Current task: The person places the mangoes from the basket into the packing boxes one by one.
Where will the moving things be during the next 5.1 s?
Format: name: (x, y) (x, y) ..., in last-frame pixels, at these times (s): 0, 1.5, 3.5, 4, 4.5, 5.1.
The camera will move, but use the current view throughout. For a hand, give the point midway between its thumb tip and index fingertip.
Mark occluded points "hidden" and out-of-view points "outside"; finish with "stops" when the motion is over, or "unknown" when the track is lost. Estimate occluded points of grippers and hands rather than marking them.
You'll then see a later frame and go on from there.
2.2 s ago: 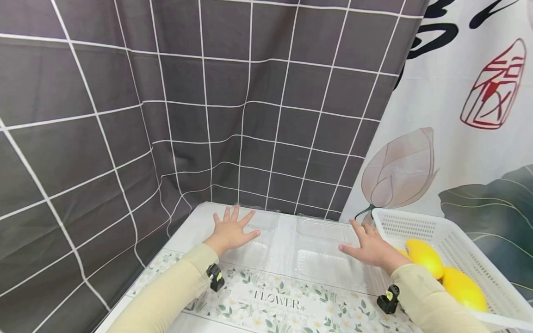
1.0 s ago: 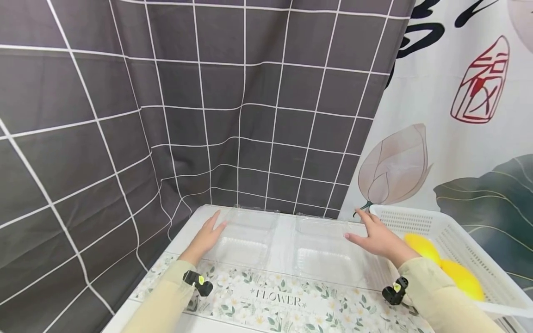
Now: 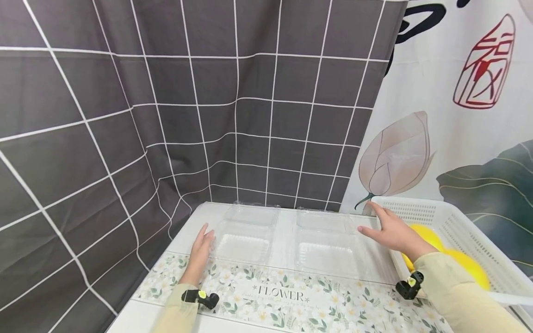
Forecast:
small yellow mango: (407, 261) (407, 261) hidden hidden hidden (403, 245)
right hand: (368, 216) (427, 222) unknown

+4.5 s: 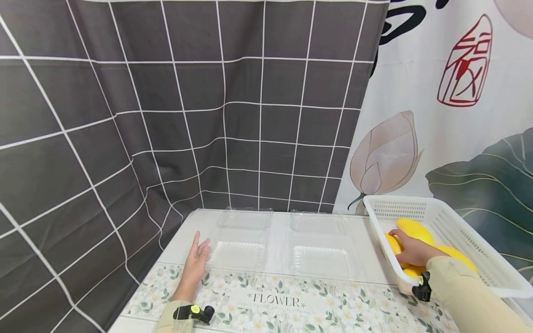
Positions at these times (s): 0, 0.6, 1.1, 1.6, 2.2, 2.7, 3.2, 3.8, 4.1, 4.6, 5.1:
small yellow mango: hidden (394, 245) hidden hidden (394, 241) (396, 238) (399, 240) (386, 226) (374, 218) (344, 216) (311, 218)

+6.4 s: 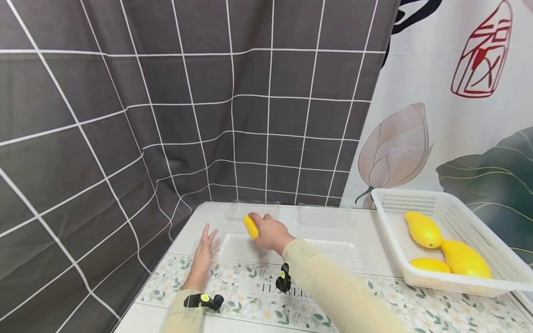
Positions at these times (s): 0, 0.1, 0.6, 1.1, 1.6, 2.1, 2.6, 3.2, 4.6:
small yellow mango: (252, 227) (251, 228) (246, 240) (242, 246) (235, 246) (228, 247) (228, 245) (233, 248) (233, 248)
right hand: (255, 229) (254, 229) (250, 242) (248, 248) (240, 245) (232, 243) (230, 244) (251, 219) (354, 192)

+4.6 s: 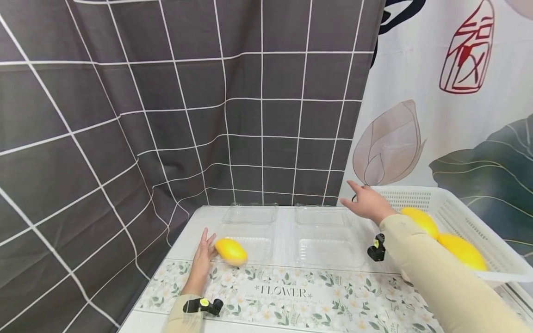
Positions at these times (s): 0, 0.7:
right hand: (349, 191) (399, 193)

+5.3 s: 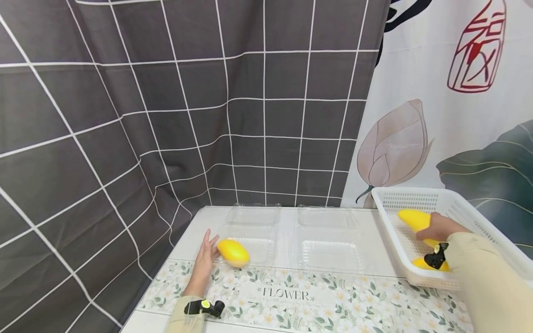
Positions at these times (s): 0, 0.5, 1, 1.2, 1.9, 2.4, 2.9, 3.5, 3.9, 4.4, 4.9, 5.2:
large yellow mango: hidden (418, 214) (402, 207) (392, 205) (352, 207) (316, 210) (287, 217) (264, 226) (255, 230) (250, 238) stops

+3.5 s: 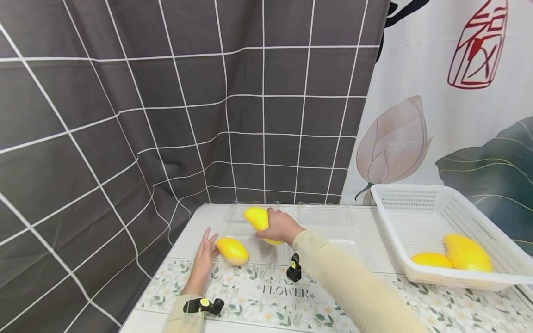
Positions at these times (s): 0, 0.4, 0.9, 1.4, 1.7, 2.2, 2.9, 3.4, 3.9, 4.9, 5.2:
large yellow mango: (263, 224) (255, 229) (250, 236) (249, 238) (249, 240) (255, 245) stops
left hand: (211, 234) (211, 234) (211, 233) (212, 233) (212, 233) (209, 233) (217, 227) (224, 230) (223, 229) (212, 216) (209, 212)
right hand: (266, 224) (257, 226) (251, 234) (251, 236) (252, 238) (269, 218) (281, 226) (278, 225) (279, 224) (281, 204) (281, 203)

